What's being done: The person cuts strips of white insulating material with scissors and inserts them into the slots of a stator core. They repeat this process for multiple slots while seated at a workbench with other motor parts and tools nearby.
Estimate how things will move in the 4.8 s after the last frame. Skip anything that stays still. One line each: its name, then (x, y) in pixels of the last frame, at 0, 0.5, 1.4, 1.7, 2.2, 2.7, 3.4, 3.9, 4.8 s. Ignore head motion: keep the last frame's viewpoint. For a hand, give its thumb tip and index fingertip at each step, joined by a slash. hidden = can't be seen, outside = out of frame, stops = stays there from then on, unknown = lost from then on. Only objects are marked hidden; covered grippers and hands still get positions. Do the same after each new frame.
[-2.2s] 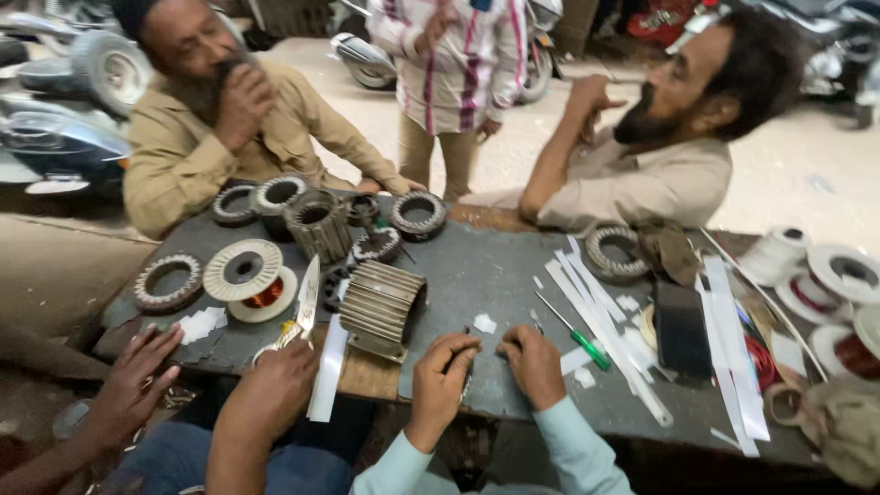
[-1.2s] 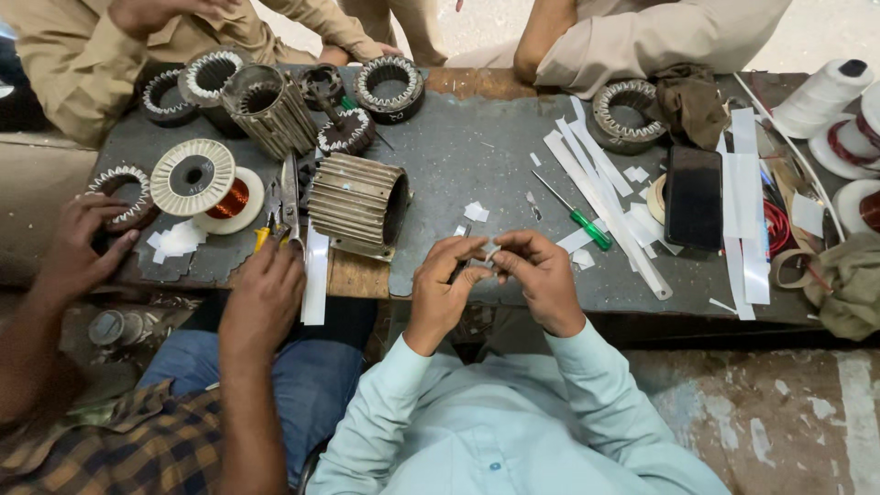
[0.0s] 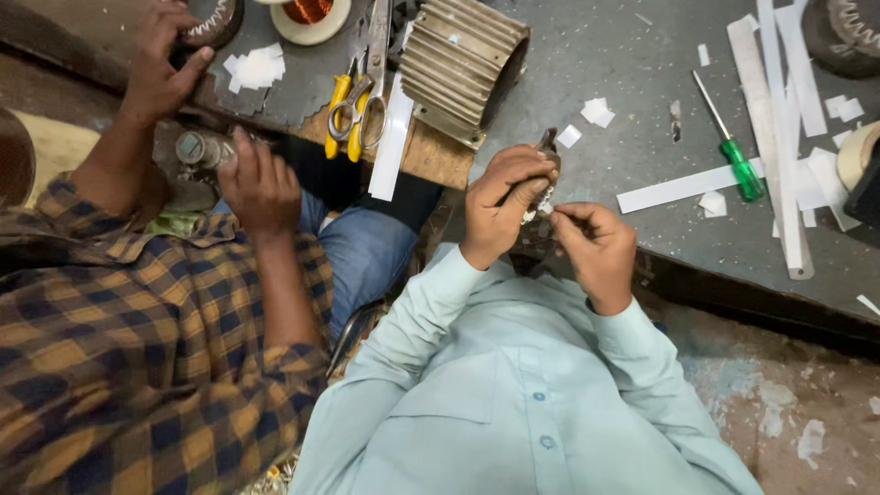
small round stator core with four lugs: (539, 186) (533, 185) (531, 174) (536, 170) (553, 176) (572, 181) (558, 175) (530, 171) (532, 171)
small white insulation piece: (568, 136) (568, 136) (568, 136) (563, 132) (603, 198) (602, 179) (591, 174) (552, 180) hidden
left hand: (546, 181)/(548, 167) (537, 199)/(539, 191) (533, 182)/(536, 176) (541, 161)/(546, 150) (590, 188)/(596, 151) (592, 185)/(603, 173) (578, 177)/(582, 158) (571, 142)/(579, 107) (580, 136)/(586, 102)
right hand: (556, 218)/(555, 211) (546, 220)/(546, 211) (541, 217)/(541, 208) (566, 157)/(566, 139) (604, 208)/(606, 195) (621, 196)/(622, 180) (597, 186)/(597, 175) (561, 183)/(567, 173) (594, 105)/(609, 91)

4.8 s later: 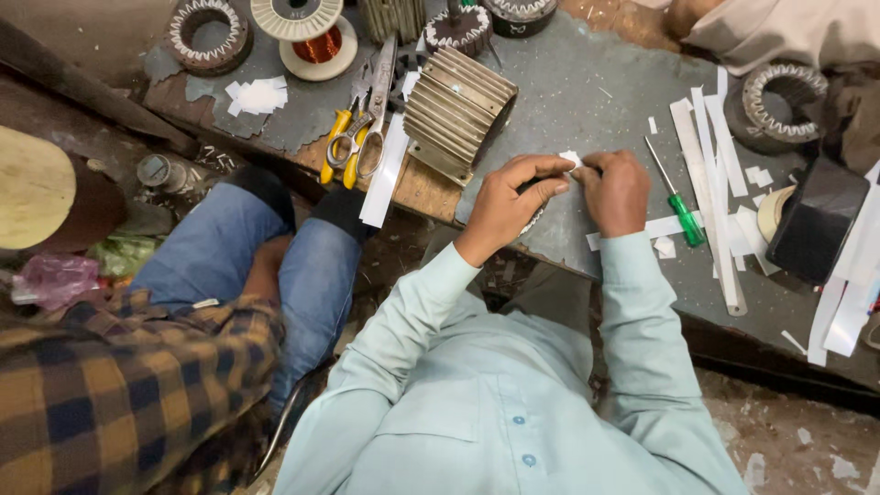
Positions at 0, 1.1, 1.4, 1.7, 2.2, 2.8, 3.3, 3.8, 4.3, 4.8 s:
small round stator core with four lugs: (531, 206) (546, 193) (542, 196) (535, 203) (538, 187) (539, 189) (542, 190) (539, 195) (535, 199) (539, 183)
small white insulation piece: (572, 161) (591, 182) (588, 181) (584, 175) (555, 198) hidden hidden hidden hidden hidden
small white insulation piece: hidden hidden hidden hidden (591, 175) (591, 175) (593, 174) (599, 181) (589, 176) (560, 192)
left hand: (571, 180)/(576, 155) (580, 181)/(586, 169) (584, 186)/(590, 166) (584, 170)/(585, 157) (593, 143)/(598, 133) (587, 149)/(590, 137) (587, 171)/(591, 147) (583, 181)/(594, 167) (587, 167)/(588, 156) (598, 139)/(609, 111)
right hand: (574, 160)/(586, 150) (602, 186)/(602, 174) (605, 182)/(604, 172) (589, 191)/(588, 179) (558, 198)/(567, 189) (572, 191)/(572, 184) (591, 179)/(602, 177) (609, 188)/(606, 178) (594, 192)/(594, 174) (568, 201)/(567, 192)

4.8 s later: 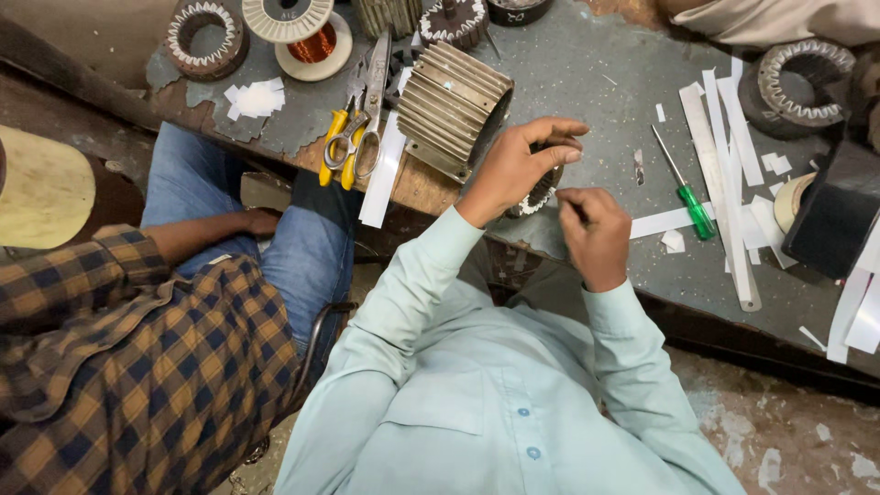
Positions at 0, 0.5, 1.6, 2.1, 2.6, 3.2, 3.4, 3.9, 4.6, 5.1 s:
long white insulation strip: (661, 221) (661, 221) (661, 221) (661, 221) (661, 221) (632, 211) (588, 224) (588, 236) (585, 246) (588, 236)
small white insulation piece: hidden hidden (565, 156) (592, 154) (549, 224) (512, 283) (506, 265) (512, 264) (506, 269) (511, 262)
left hand: (588, 146)/(599, 117) (591, 144)/(603, 113) (590, 123)/(580, 92) (586, 180)/(585, 156) (540, 272)/(549, 261) (509, 277)/(513, 270) (501, 270)/(505, 258) (510, 268)/(511, 265) (508, 270)/(506, 271) (512, 262)/(510, 262)
right hand: (564, 203)/(563, 195) (562, 197)/(563, 190) (559, 146)/(564, 128) (591, 151)/(599, 144) (562, 279)/(560, 271) (572, 244)/(577, 228) (541, 260)/(543, 243) (549, 277)/(549, 262) outside outside

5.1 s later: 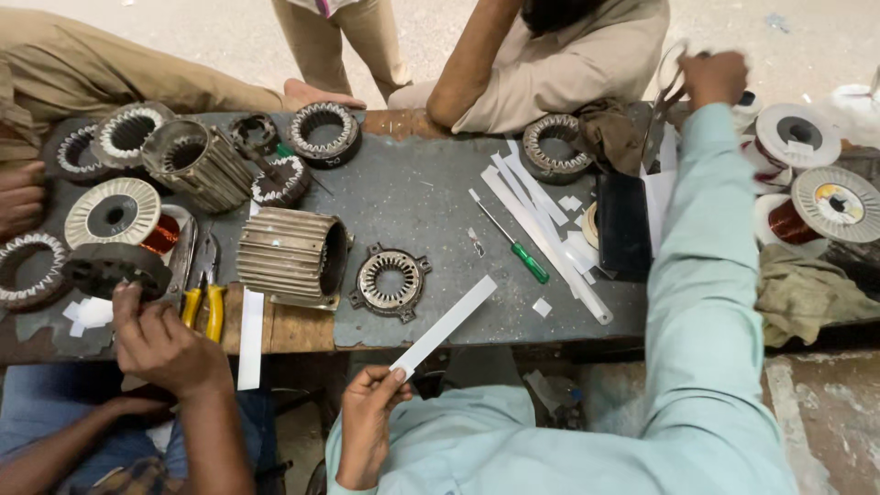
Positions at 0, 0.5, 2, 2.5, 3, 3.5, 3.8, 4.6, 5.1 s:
large metal scissors: (665, 99) (641, 238) (502, 424) (531, 327) (484, 346) (517, 407) (509, 415) (509, 392) (483, 311)
long white insulation strip: (444, 327) (452, 323) (473, 326) (484, 314) (470, 328) (463, 319) (477, 321) (479, 293) (477, 308)
small white insulation piece: (400, 370) (402, 367) (435, 366) (435, 353) (434, 362) (423, 357) (436, 357) (434, 340) (437, 378)
small white insulation piece: hidden hidden hidden hidden hidden hidden hidden (450, 332) (439, 309)
left hand: (397, 372)/(398, 372) (398, 375)/(396, 373) (431, 369)/(430, 369) (430, 357)/(428, 338) (431, 364)/(433, 361) (420, 361)/(420, 356) (431, 361)/(431, 359) (432, 346)/(430, 334) (433, 371)/(438, 364)
right hand: (661, 20)/(697, 38) (661, 263)/(668, 263) (498, 460)/(506, 460) (477, 357)/(486, 358) (450, 359)/(460, 349) (490, 438)/(498, 428) (501, 456)/(502, 442) (494, 427)/(500, 427) (459, 334)/(471, 327)

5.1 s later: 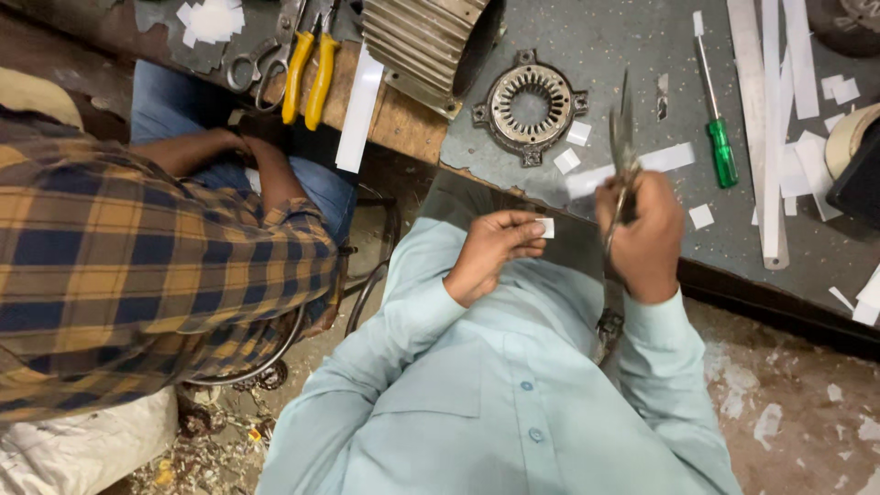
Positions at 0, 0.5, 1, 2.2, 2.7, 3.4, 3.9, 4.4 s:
small round stator core with four lugs: (531, 107) (531, 107) (531, 107) (531, 107) (531, 107) (531, 107) (513, 110) (506, 129)
large metal scissors: (622, 179) (609, 275) (583, 280) (679, 154) stops
long white insulation strip: (633, 169) (611, 184) (638, 196) (629, 140) stops
small white insulation piece: (545, 227) (548, 202) (576, 206) (562, 222) (526, 204) (437, 59) (465, 74) (512, 110)
left hand: (545, 218)/(552, 213) (545, 201)/(545, 194) (572, 204)/(571, 202) (550, 222)/(558, 208) (511, 202)/(515, 188) (419, 151)/(414, 118) (424, 158)/(403, 99) (464, 155)/(450, 88)
right hand: (597, 190)/(617, 187) (572, 285)/(583, 284) (567, 316)/(570, 307) (574, 228)/(571, 216) (544, 209)/(542, 197) (446, 52)/(442, 46) (476, 71)/(473, 64) (522, 121)/(523, 111)

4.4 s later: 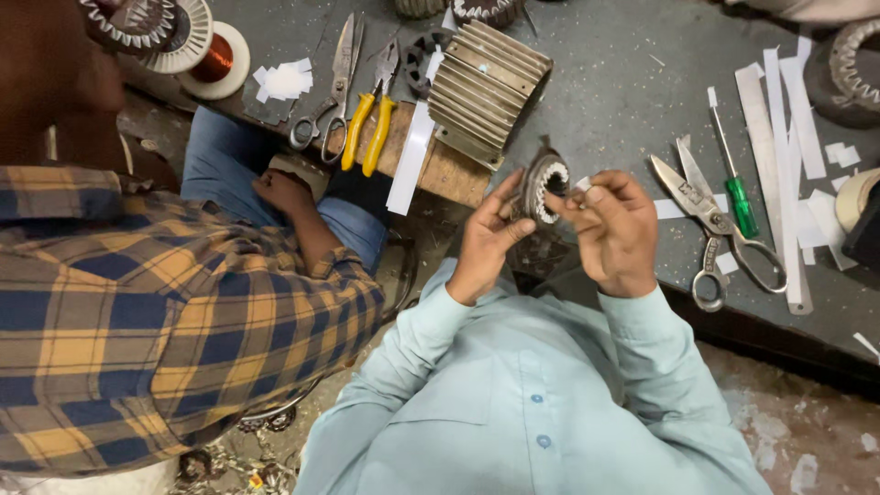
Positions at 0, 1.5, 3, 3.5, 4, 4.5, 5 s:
small round stator core with four lugs: (546, 188) (520, 196) (530, 188) (531, 193) (525, 195) (524, 196) (532, 189)
small white insulation piece: hidden hidden (577, 186) (566, 193) (533, 212) (532, 206) hidden
left hand: (540, 218)/(525, 162) (517, 217)/(516, 167) (563, 192)/(567, 174) (559, 195)/(560, 178) (524, 176)/(528, 137) (532, 178)/(532, 138) (566, 180)/(571, 154)
right hand: (591, 192)/(593, 184) (577, 192)/(580, 185) (589, 195)/(585, 182) (577, 204)/(577, 192) (542, 214)/(548, 205) (542, 211)/(543, 202) (602, 180)/(610, 161)

